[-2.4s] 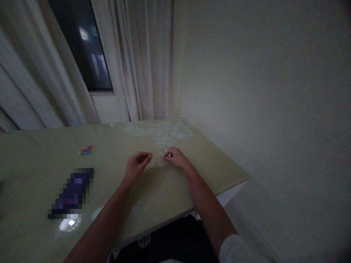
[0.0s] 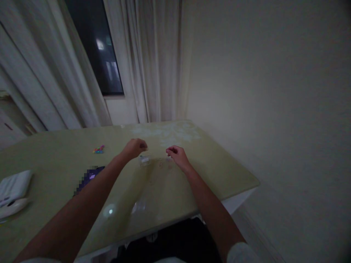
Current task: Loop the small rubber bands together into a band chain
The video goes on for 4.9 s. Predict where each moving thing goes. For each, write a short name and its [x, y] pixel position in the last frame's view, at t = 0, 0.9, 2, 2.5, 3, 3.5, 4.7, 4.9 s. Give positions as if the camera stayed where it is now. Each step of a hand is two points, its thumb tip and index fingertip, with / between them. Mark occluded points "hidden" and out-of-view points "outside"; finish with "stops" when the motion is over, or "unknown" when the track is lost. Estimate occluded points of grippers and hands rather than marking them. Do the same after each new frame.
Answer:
small pale rubber band: hidden hidden [162, 158] [158, 157] [157, 156] [150, 153] [157, 158] [159, 160]
left hand: [149, 147]/[148, 146] [153, 153]/[153, 149] [163, 161]/[162, 161] [160, 158]/[159, 156] [158, 157]/[158, 155] [150, 153]/[149, 153] [156, 158]/[156, 158] [157, 159]/[157, 158]
right hand: [166, 150]/[167, 151] [162, 162]/[162, 161] [163, 155]/[163, 157] [159, 158]/[160, 158] [157, 156]/[158, 158] [160, 157]/[161, 156] [160, 154]/[161, 159] [158, 155]/[159, 161]

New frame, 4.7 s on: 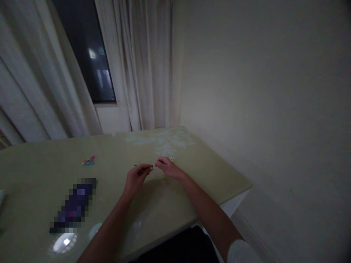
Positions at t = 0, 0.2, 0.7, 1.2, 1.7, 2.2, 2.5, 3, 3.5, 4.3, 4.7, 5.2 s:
small pale rubber band: [152, 167] [155, 169] [144, 164] [149, 168] [143, 161] [140, 167] hidden hidden hidden hidden hidden hidden
left hand: [151, 167]/[151, 167] [153, 168]/[152, 167] [144, 163]/[143, 162] [148, 167]/[147, 166] [143, 162]/[143, 161] [140, 169]/[138, 166] [139, 168]/[138, 165] [159, 165]/[158, 165] [155, 167]/[154, 168] stops
right hand: [156, 162]/[156, 168] [153, 163]/[155, 169] [149, 175]/[150, 173] [153, 166]/[153, 169] [160, 159]/[160, 160] [166, 176]/[165, 177] [166, 177]/[166, 177] [157, 165]/[157, 165] [165, 169]/[168, 170] [158, 164]/[159, 166] [164, 169]/[162, 168] [164, 169]/[164, 169]

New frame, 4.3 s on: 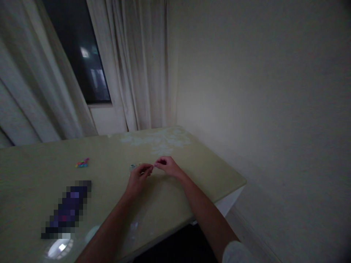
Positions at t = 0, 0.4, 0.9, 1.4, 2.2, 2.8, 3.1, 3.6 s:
small pale pink rubber band: [154, 166] [153, 166] [153, 166] [152, 166] [150, 167] [152, 163] [144, 160] [138, 163]
left hand: [153, 167]/[152, 167] [152, 167]/[151, 167] [152, 168]/[151, 168] [152, 168]/[151, 167] [151, 166]/[150, 166] [151, 164]/[152, 165] [142, 160]/[142, 160] [137, 162]/[135, 162]
right hand: [154, 164]/[155, 165] [161, 169]/[159, 168] [161, 168]/[161, 169] [151, 166]/[153, 168] [149, 167]/[150, 169] [151, 164]/[154, 166] [153, 160]/[152, 163] [154, 159]/[153, 161]

